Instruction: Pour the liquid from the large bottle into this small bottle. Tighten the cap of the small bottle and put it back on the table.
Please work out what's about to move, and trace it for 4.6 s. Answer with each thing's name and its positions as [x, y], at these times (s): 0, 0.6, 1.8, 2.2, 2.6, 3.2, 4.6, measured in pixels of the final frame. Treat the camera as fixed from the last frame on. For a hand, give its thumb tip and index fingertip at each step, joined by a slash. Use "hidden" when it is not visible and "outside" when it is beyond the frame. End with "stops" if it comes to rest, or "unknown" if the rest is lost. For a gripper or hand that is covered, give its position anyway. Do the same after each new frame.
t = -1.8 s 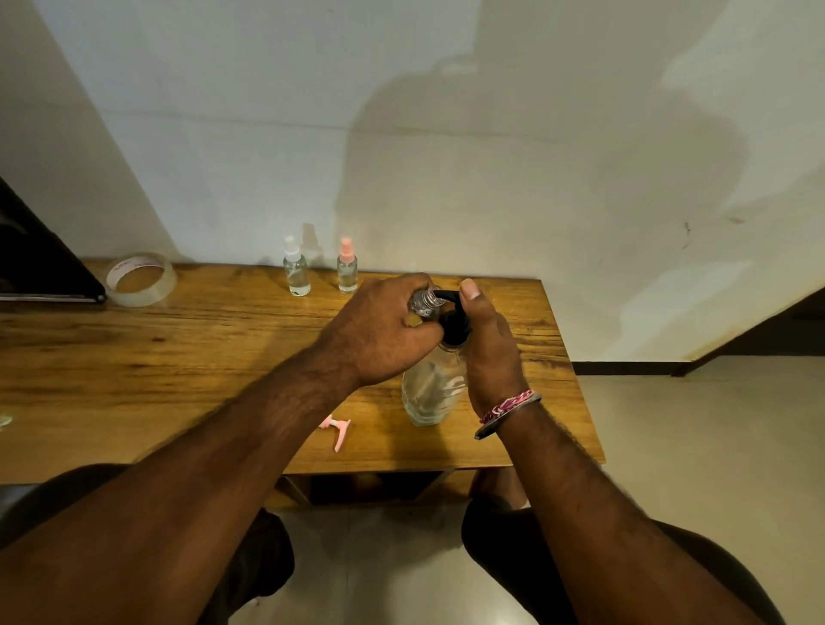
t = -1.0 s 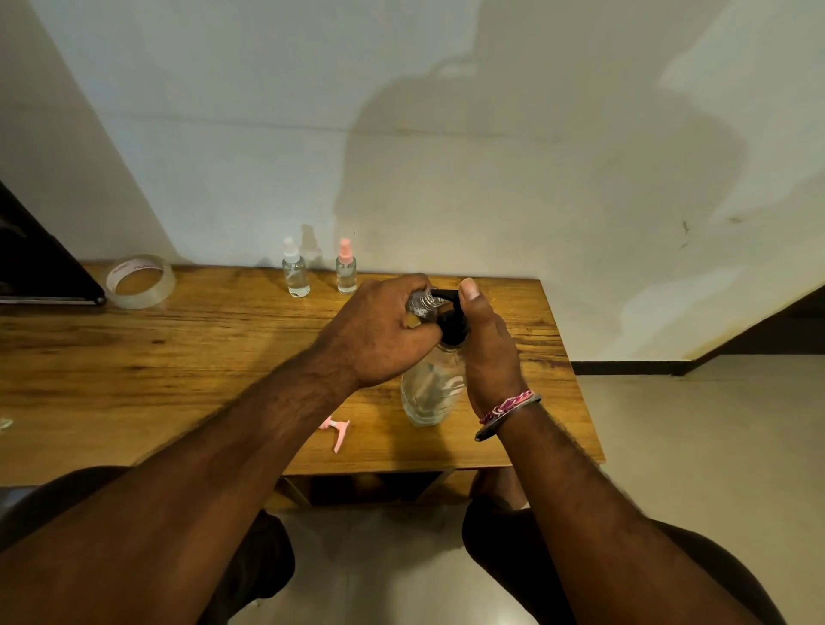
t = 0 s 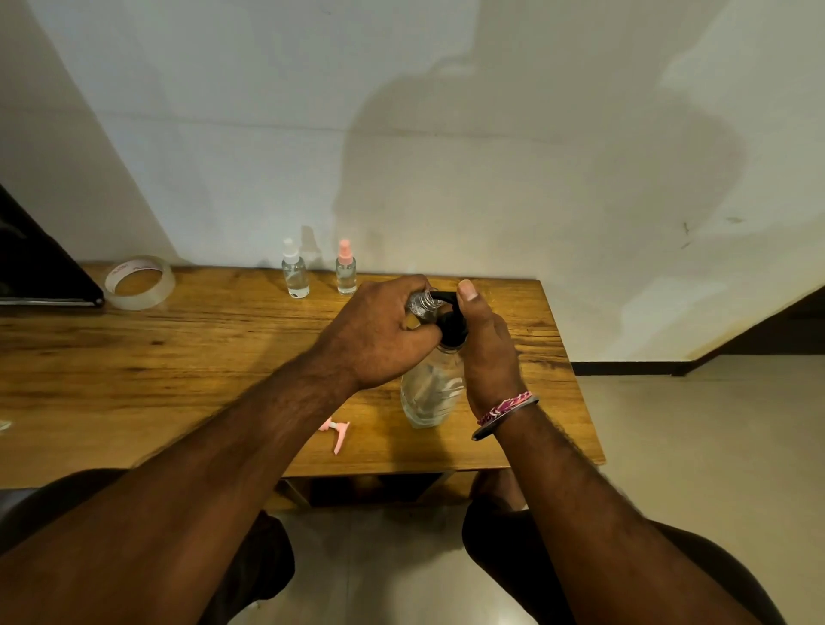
small clear bottle: [419, 308] [418, 309] [323, 338] [269, 370] [261, 371] [273, 369] [313, 389]
pink pump cap with tube: [335, 432] [335, 432] [335, 432] [335, 432] [322, 414] [350, 366] [346, 377]
left hand: [436, 327]/[436, 321] [434, 328]/[434, 321] [356, 350]/[349, 344] [289, 386]/[288, 372] [276, 385]/[278, 373] [289, 377]/[284, 370] [326, 403]/[332, 381]
right hand: [461, 279]/[418, 297] [456, 287]/[419, 305] [344, 350]/[348, 334] [291, 396]/[298, 382] [312, 421]/[309, 411] [332, 375]/[337, 357] [324, 389]/[313, 377]

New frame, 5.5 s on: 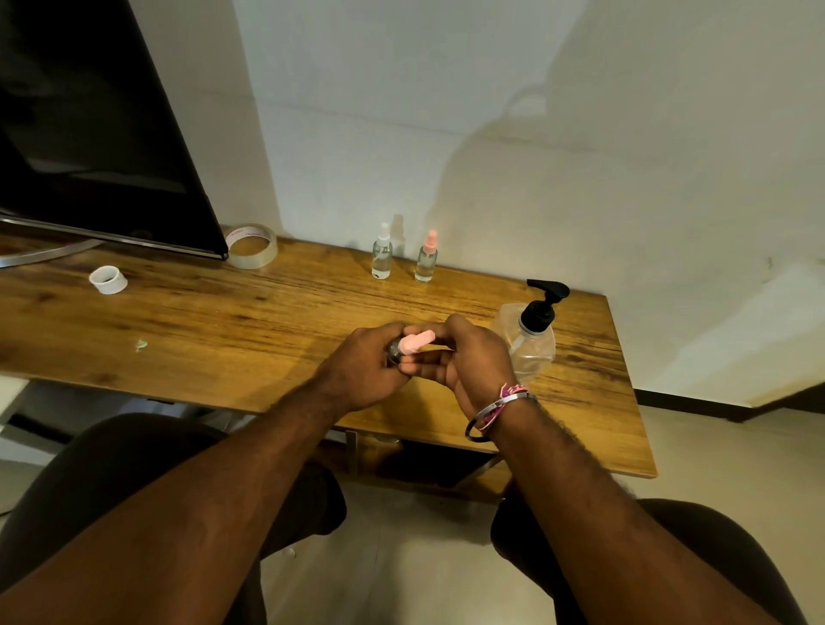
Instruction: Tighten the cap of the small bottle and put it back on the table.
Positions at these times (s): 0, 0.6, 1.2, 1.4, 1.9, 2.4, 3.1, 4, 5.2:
small clear bottle: [393, 353] [395, 348] [399, 343] [401, 343] [398, 342] [397, 338] [401, 336] [405, 326] [416, 345]
pink pump cap with tube: [414, 341] [410, 317] [413, 309] [418, 309] [411, 310] [410, 302] [422, 302] [420, 299] [426, 303]
left hand: [411, 365]/[424, 337] [413, 356]/[422, 347] [419, 343]/[427, 323] [413, 346]/[425, 326] [416, 343]/[427, 325] [413, 340]/[425, 326] [420, 336]/[432, 313] [427, 328]/[431, 303] [428, 350]/[432, 327]
right hand: [441, 332]/[412, 338] [393, 330]/[413, 337] [397, 326]/[406, 317] [388, 321]/[419, 321] [393, 320]/[413, 319] [393, 319]/[415, 317] [396, 315]/[418, 309] [410, 305]/[412, 289] [405, 311]/[408, 302]

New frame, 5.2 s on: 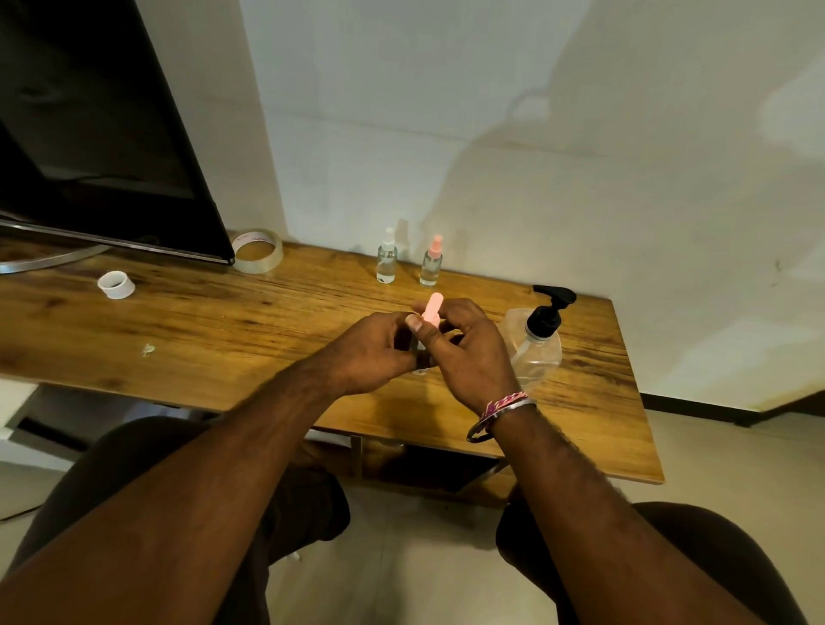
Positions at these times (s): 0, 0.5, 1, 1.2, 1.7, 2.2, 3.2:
small clear bottle: [421, 350] [423, 344] [426, 354] [425, 352] [424, 340] [425, 328] [467, 270]
pink pump cap with tube: [432, 309] [442, 309] [434, 307] [436, 307] [442, 306] [431, 299] [475, 253]
left hand: [434, 355]/[438, 333] [439, 343]/[438, 316] [435, 352]/[440, 333] [430, 351]/[434, 337] [434, 340]/[442, 319] [423, 350]/[433, 309] [424, 277]/[418, 271]
right hand: [411, 317]/[414, 308] [427, 309]/[430, 315] [423, 314]/[417, 313] [425, 312]/[420, 315] [433, 306]/[434, 310] [419, 319]/[428, 309] [457, 270]/[470, 265]

